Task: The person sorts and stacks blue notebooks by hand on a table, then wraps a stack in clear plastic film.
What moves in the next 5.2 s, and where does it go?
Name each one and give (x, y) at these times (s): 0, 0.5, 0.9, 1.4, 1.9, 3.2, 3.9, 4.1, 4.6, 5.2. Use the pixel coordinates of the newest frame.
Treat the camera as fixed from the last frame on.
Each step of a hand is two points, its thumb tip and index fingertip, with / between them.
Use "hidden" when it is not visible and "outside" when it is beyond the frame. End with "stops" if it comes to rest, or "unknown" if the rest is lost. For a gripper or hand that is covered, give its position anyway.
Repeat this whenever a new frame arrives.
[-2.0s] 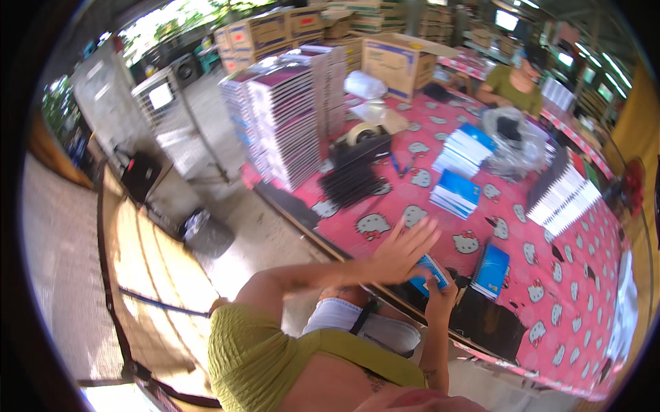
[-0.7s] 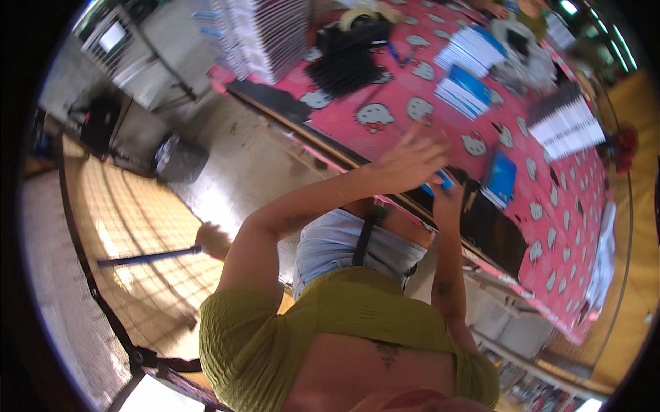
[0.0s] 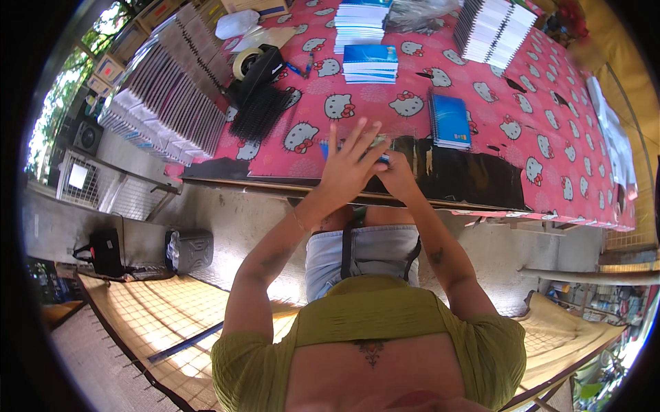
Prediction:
blue notebook: (357, 156) (371, 160) (378, 162) (460, 112) (452, 118) stops
blue notebook: (370, 54) (370, 54) (370, 54) (370, 54) (370, 54) (375, 55) (373, 53) (375, 47) (388, 136) (385, 146)
left hand: (378, 167)/(382, 139) (377, 158)/(377, 152) (378, 162)/(377, 151) (402, 78)/(404, 68) (378, 71)/(377, 62) (376, 64)/(376, 62) (374, 61)/(376, 56) (368, 45)/(374, 35) (368, 128)/(376, 109) (298, 107)/(292, 97)
right hand: (367, 165)/(365, 156) (392, 160)/(387, 147) (394, 156)/(399, 151) (468, 114)/(473, 102) (460, 116)/(474, 105) (389, 129)/(393, 109) (385, 117)/(392, 97) (387, 95)/(398, 73) (397, 144)/(405, 130) (394, 150)/(395, 141)

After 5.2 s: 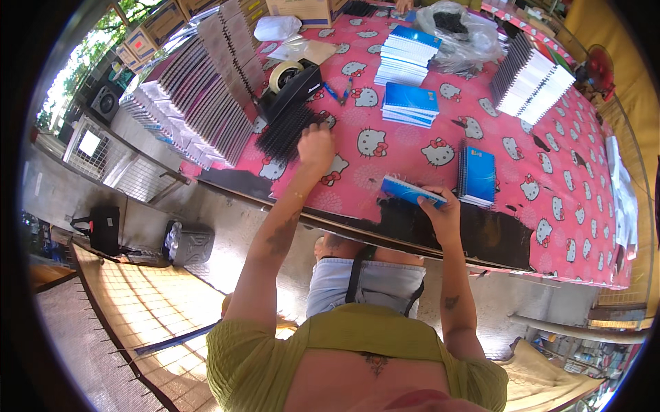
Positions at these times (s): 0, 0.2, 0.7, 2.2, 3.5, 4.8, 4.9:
blue notebook: (412, 193) (413, 193) (409, 192) (408, 197) (391, 199) (414, 194) (444, 170)
black spiral coil: hidden (337, 128) (375, 175) (402, 179) hidden hidden hidden
left hand: (331, 134)/(328, 122) (350, 138)/(349, 124) (374, 178)/(377, 171) (401, 218)/(391, 174) (414, 227)/(411, 185) (406, 194)/(411, 184) (423, 178)/(429, 169)
right hand: (421, 199)/(423, 189) (420, 198)/(421, 185) (418, 199)/(418, 188) (412, 201)/(411, 190) (403, 206)/(402, 193) (430, 195)/(438, 184) (453, 193)/(467, 171)

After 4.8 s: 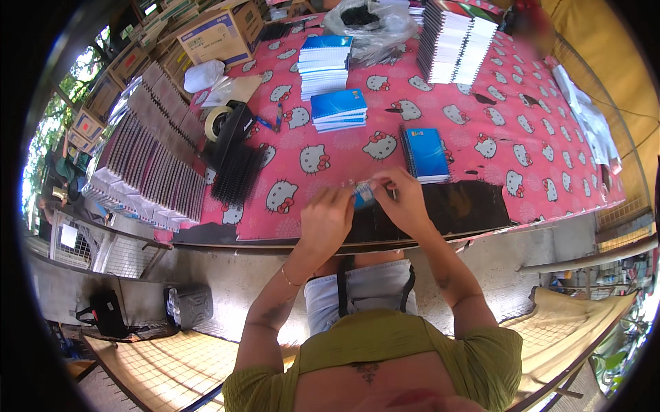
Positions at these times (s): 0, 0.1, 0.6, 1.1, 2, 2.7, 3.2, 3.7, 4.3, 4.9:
blue notebook: (361, 196) (380, 163) (427, 154) stops
blue notebook: (338, 103) (338, 103) (338, 103) (341, 102) (365, 193) (362, 194) (361, 197) (363, 199) (359, 202) (355, 204)
black spiral coil: hidden hidden hidden hidden (262, 163) (318, 192) (328, 187) (350, 184) (355, 188) hidden
left hand: (353, 199)/(354, 187) (362, 178)/(363, 168) (406, 163)/(417, 159) (364, 126)/(365, 114) (264, 170)/(260, 169) (317, 193)/(317, 183) (328, 193)/(327, 179) (352, 205)/(332, 170) (369, 232)/(347, 191) (378, 227)/(351, 187)
right hand: (378, 191)/(382, 178) (397, 182)/(404, 156) (436, 181)/(445, 154) (452, 179)/(468, 154) (372, 196)/(371, 186) (371, 198)/(367, 186) (371, 202)/(366, 190) (370, 203)/(366, 191) (366, 206)/(361, 191) (362, 211)/(354, 194)

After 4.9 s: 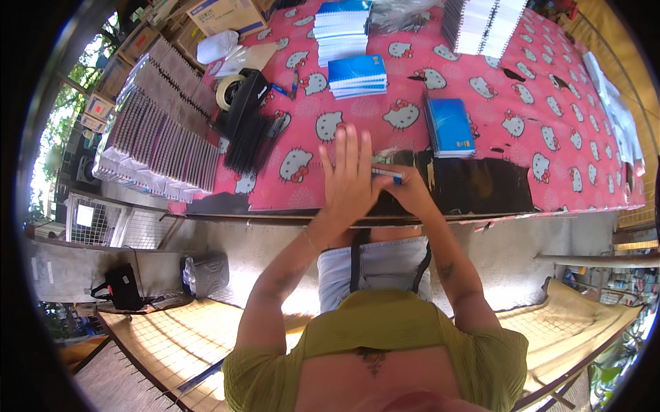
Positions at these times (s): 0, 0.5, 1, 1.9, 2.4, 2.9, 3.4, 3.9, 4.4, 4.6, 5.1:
blue notebook: (371, 174) (364, 175) (369, 175) (421, 155) (452, 124) stops
blue notebook: (356, 68) (356, 68) (356, 68) (356, 68) (356, 68) (351, 69) (357, 153) (377, 159) (371, 162) stops
black spiral coil: hidden hidden hidden hidden hidden hidden hidden (277, 130) (318, 155) (324, 162) (334, 153)
left hand: (394, 200)/(367, 157) (401, 205)/(380, 160) (389, 186)/(385, 162) (376, 211)/(381, 190) (323, 261)/(320, 258) (318, 254)/(317, 256) (318, 208)/(314, 193) (301, 137)/(299, 130) (317, 159)/(316, 148) (326, 166)/(325, 157) (331, 155)/(327, 155)
right hand: (379, 182)/(370, 164) (379, 184)/(371, 165) (378, 184)/(376, 170) (448, 143)/(452, 120) (466, 112)/(472, 100) (369, 82)/(363, 69) (383, 141)/(365, 130) (387, 158)/(394, 139) (381, 166)/(378, 155) stops

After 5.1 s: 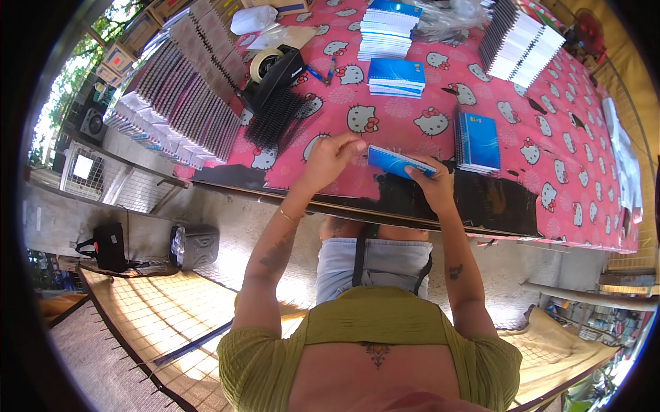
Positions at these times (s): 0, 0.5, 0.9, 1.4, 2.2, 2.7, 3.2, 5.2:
blue notebook: (399, 164) (400, 170) (399, 176) (399, 177) (390, 178) (388, 178) (391, 175) (402, 183)
black spiral coil: (365, 145) (385, 151) (392, 160) (394, 158) hidden hidden hidden hidden
left hand: (362, 146)/(357, 146) (386, 173)/(377, 133) (391, 194)/(372, 150) (400, 204)/(385, 160) (391, 185)/(389, 156) (406, 200)/(392, 158) (399, 183)/(399, 159) (409, 180)/(409, 169)
right hand: (407, 169)/(405, 157) (406, 172)/(404, 160) (401, 175)/(399, 163) (396, 180)/(395, 166) (391, 182)/(387, 169) (388, 182)/(385, 169) (389, 181)/(386, 170) (417, 183)/(417, 173)

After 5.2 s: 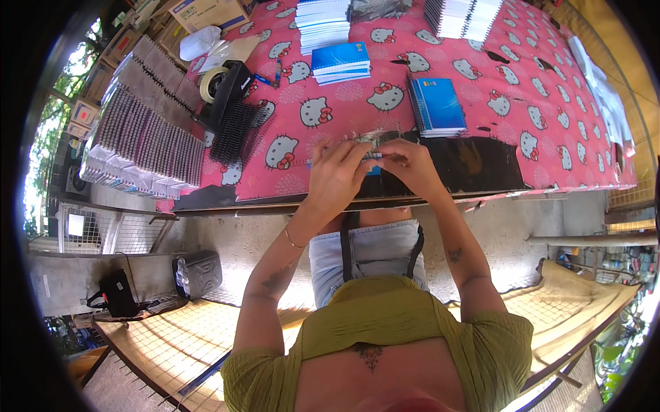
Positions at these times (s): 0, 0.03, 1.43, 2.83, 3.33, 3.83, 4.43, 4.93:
blue notebook: (361, 165) (360, 163) (439, 104) stops
blue notebook: (340, 57) (340, 57) (340, 57) (373, 150) (372, 151) (372, 153) (374, 156) (367, 169)
black spiral coil: hidden hidden hidden (315, 143) (324, 140) (339, 138) (363, 137) hidden
left hand: (369, 159)/(366, 149) (370, 159)/(367, 148) (414, 108)/(422, 98) (315, 143)/(315, 133) (325, 143)/(323, 134) (339, 148)/(339, 134) (360, 146)/(335, 106) (368, 150)/(334, 110)
right hand: (380, 161)/(378, 151) (380, 162)/(377, 152) (452, 129)/(464, 104) (378, 155)/(375, 142) (377, 156)/(373, 143) (377, 156)/(372, 144) (376, 157)/(374, 146) (364, 168)/(358, 153)

